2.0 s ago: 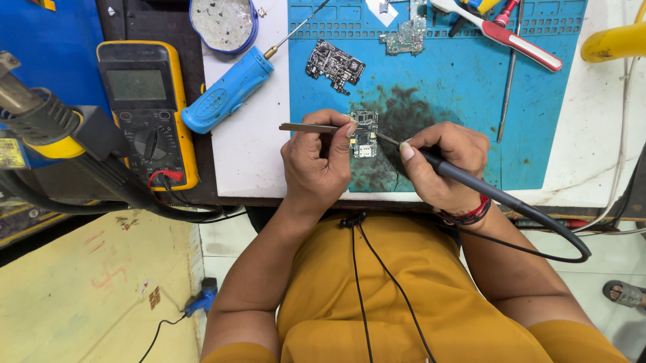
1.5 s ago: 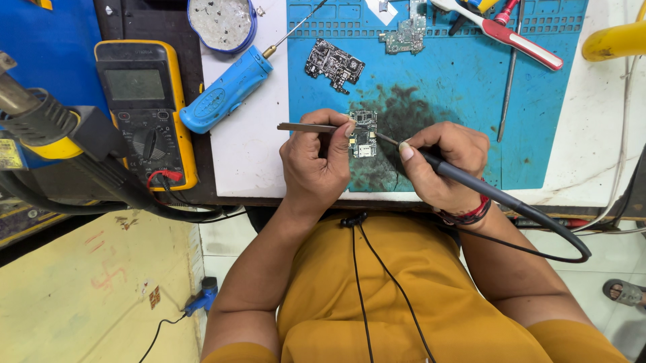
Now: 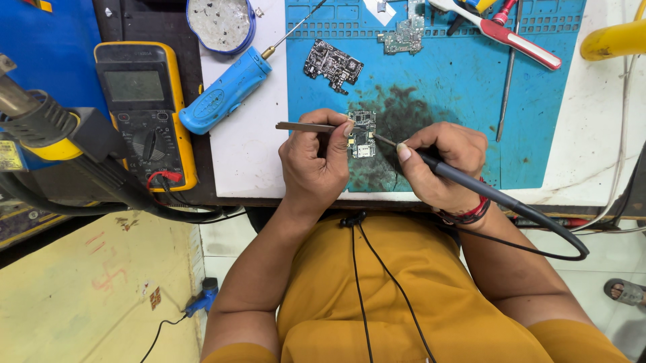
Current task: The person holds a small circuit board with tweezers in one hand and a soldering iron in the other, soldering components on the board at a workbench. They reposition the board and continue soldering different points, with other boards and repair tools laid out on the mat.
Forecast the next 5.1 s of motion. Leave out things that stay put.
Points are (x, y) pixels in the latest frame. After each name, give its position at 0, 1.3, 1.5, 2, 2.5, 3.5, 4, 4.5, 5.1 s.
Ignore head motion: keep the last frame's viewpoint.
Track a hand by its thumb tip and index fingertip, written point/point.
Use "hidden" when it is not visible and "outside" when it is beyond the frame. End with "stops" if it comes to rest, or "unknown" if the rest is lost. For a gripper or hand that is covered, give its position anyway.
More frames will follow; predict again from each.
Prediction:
gray soldering iron: (452, 173) (451, 174) (452, 174) (451, 174) (452, 174) (452, 174) (434, 87) (439, 103) (445, 120)
right hand: (403, 145)/(414, 148) (403, 145)/(413, 148) (403, 145)/(413, 148) (403, 145)/(414, 149) (402, 144)/(413, 148) (404, 145)/(414, 148) (395, 91)/(417, 48) unknown

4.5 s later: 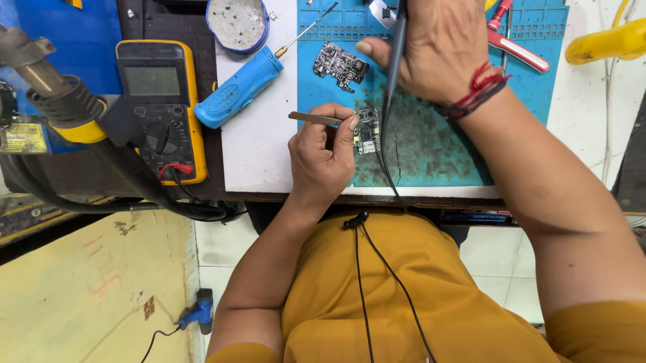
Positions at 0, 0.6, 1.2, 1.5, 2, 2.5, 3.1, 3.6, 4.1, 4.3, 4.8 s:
gray soldering iron: (438, 103) (444, 119) (444, 167) (446, 171) (445, 173) (445, 173) (442, 173) stops

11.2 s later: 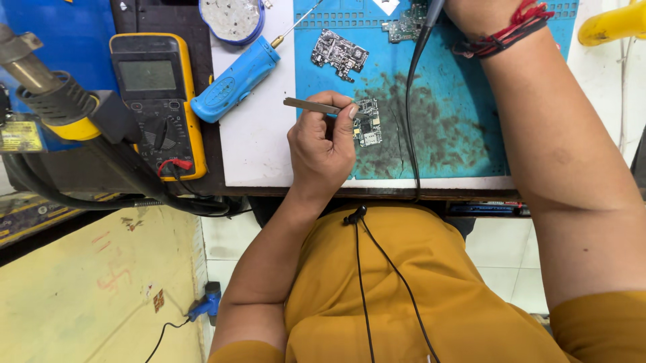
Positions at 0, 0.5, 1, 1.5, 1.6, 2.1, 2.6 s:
gray soldering iron: hidden hidden (471, 43) (468, 116) (462, 124) (458, 130) (458, 131)

